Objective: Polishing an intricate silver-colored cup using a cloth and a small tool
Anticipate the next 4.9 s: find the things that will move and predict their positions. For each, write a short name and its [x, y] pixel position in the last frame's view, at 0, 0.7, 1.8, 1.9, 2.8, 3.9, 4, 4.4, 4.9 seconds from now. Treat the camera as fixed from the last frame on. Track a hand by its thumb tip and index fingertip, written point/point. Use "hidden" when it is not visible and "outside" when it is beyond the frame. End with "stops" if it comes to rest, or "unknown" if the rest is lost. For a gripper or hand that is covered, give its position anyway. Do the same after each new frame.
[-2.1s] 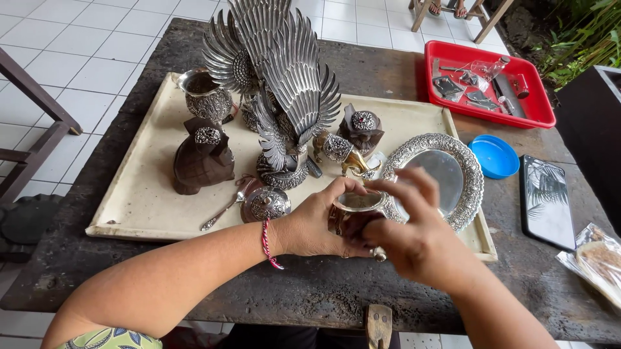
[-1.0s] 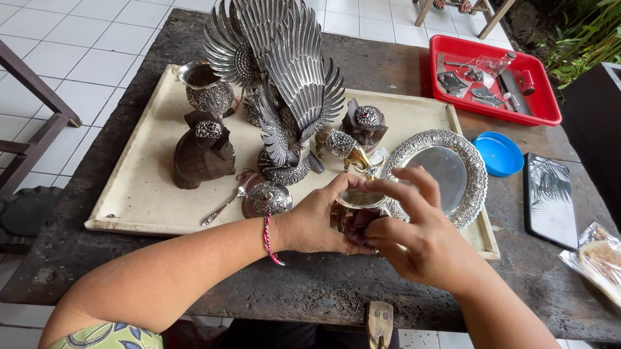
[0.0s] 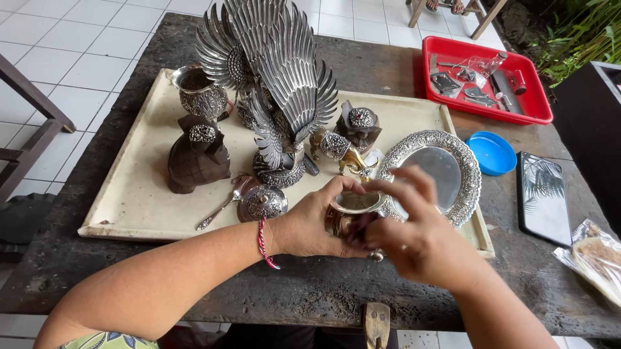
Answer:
maroon polishing cloth: [361, 228] [358, 228] [363, 225] [379, 213] [362, 230] [382, 212] [371, 221] [359, 228] [376, 216]
right hand: [375, 235]/[373, 236] [374, 230]/[367, 240] [378, 227]/[377, 229] [382, 217]/[384, 217] [377, 233]/[376, 236] [385, 215]/[385, 215] [379, 224]/[380, 227] [367, 234]/[368, 238] [383, 217]/[383, 217]

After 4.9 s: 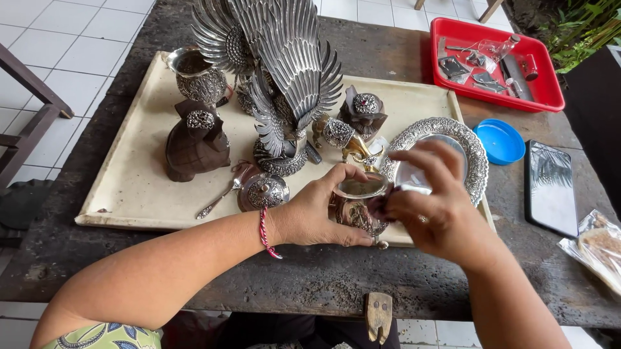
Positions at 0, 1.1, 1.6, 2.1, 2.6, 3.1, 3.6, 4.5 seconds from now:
small ornate silver cup: [360, 202] [359, 198] [353, 196] [364, 189] stops
maroon polishing cloth: [381, 206] [377, 209] [368, 198] [370, 200] [380, 195] [360, 211] [386, 188] [366, 212]
left hand: [368, 242]/[367, 186] [367, 240]/[367, 182] [365, 230]/[356, 186] [372, 226]/[356, 192] [369, 228]/[354, 197] [363, 228]/[354, 205] [363, 232]/[350, 207] [370, 227]/[360, 214]
right hand: [388, 207]/[388, 207] [385, 218]/[387, 214] [379, 214]/[378, 210] [386, 203]/[386, 204] [386, 197]/[384, 197] [367, 215]/[369, 215] [389, 191]/[392, 188] [378, 213]/[371, 221]

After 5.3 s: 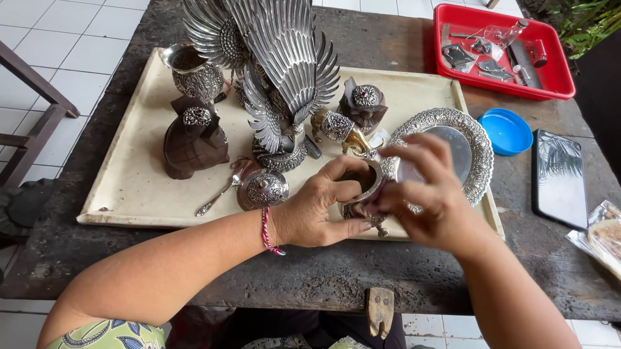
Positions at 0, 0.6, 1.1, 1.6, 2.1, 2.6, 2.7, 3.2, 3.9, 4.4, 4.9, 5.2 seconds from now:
small ornate silver cup: [365, 193] [365, 189] [364, 191] [356, 185] [353, 178] [350, 177] [352, 172] [355, 167] [357, 164] [354, 163] stops
maroon polishing cloth: [375, 207] [373, 201] [383, 186] [366, 196] [363, 199] [364, 202] [355, 195] [360, 197] [377, 187] [373, 187] [369, 188] [369, 179]
left hand: [368, 225]/[361, 207] [370, 225]/[355, 211] [366, 222]/[351, 208] [371, 222]/[345, 210] [360, 198]/[342, 207] [362, 199]/[335, 210] [352, 187]/[341, 197] [370, 199]/[345, 200] [371, 194]/[337, 199] [375, 185]/[350, 203] [366, 189]/[351, 203] [371, 179]/[354, 196]
right hand: [380, 203]/[383, 202] [376, 206]/[373, 207] [386, 192]/[389, 189] [370, 208]/[373, 207] [372, 216]/[374, 181] [422, 169]/[433, 135] [424, 165]/[426, 137] [374, 207]/[366, 173] [383, 185]/[373, 168] [377, 180]/[369, 166] [380, 178]/[370, 166] [377, 183]/[370, 167]

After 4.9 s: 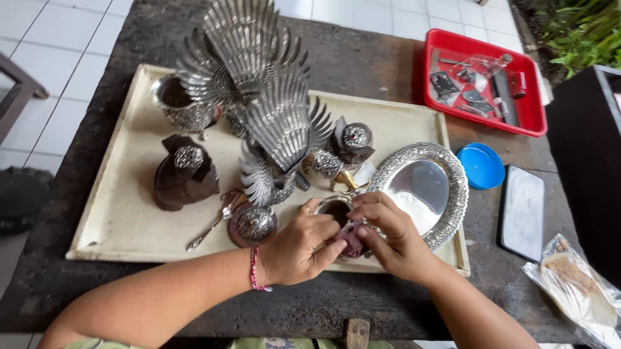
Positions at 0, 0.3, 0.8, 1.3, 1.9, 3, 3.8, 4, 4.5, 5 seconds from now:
maroon polishing cloth: [350, 239] [351, 233] [357, 237] [359, 240] [363, 228] [365, 242] [362, 241] [362, 243] [359, 243] [356, 235]
left hand: [348, 243]/[333, 251] [352, 239]/[336, 250] [354, 256]/[330, 251] [344, 256]/[328, 251] [342, 252]/[330, 249] [343, 256]/[328, 258] [342, 253]/[329, 259] [342, 254]/[329, 259] [340, 250]/[326, 258] [339, 244]/[328, 253]
right hand: [361, 230]/[352, 217] [358, 234]/[352, 216] [354, 253]/[349, 217] [351, 248]/[357, 202] [352, 235]/[353, 202] [345, 260]/[356, 204] [353, 244]/[360, 203] [342, 257]/[360, 205] [346, 249]/[364, 198] [348, 248]/[369, 220]

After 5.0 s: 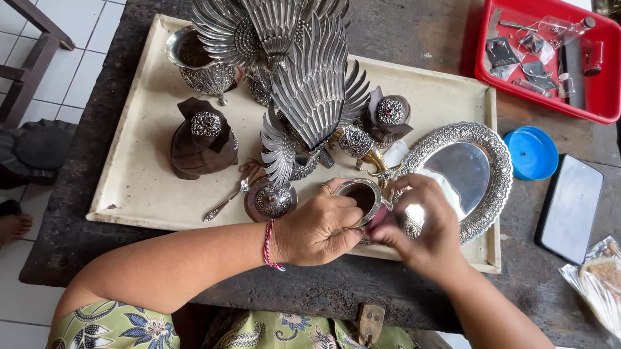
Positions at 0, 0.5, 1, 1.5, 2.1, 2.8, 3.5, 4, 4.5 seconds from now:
maroon polishing cloth: [381, 223] [378, 222] [378, 223] [367, 228] [386, 210] [379, 216] [386, 212] [366, 232] [389, 212]
left hand: [362, 232]/[349, 240] [362, 229]/[338, 236] [362, 228]/[339, 232] [359, 233]/[352, 236] [362, 229]/[348, 234] [362, 230]/[352, 227] [362, 230]/[355, 225] [364, 239]/[360, 221] [364, 233]/[359, 221]
right hand: [371, 236]/[397, 209] [378, 226]/[386, 214] [383, 232]/[383, 219] [376, 228]/[364, 230] [393, 209]/[382, 206] [393, 220]/[377, 215] [380, 219]/[381, 214] [375, 257]/[360, 247] [390, 214]/[395, 195]

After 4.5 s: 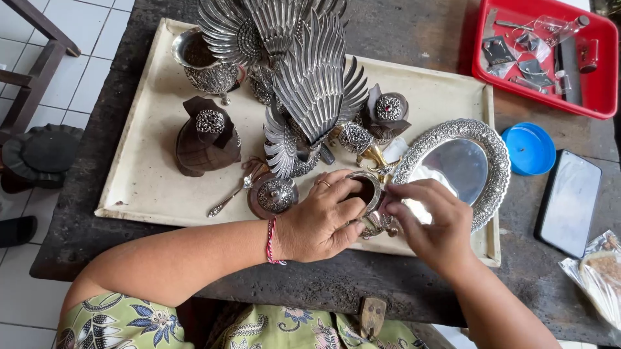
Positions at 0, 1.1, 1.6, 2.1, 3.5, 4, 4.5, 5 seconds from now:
small ornate silver cup: [368, 200] [366, 197] [366, 196] [372, 199] [362, 205] [364, 214] [362, 206] [362, 208]
maroon polishing cloth: [387, 205] [389, 209] [374, 217] [392, 195] [361, 232] [381, 216] [366, 232] [385, 215]
left hand: [363, 225]/[359, 214] [361, 220]/[353, 216] [362, 222]/[357, 211] [366, 220]/[364, 214] [357, 244]/[344, 237] [358, 245]/[340, 237] [361, 239]/[335, 228] [360, 236]/[342, 224]
right hand: [389, 206]/[393, 188] [382, 214]/[390, 207] [388, 227]/[373, 221] [393, 194]/[389, 189] [374, 248]/[370, 240] [393, 216]/[396, 215] [380, 250]/[372, 242] [388, 221]/[390, 222]

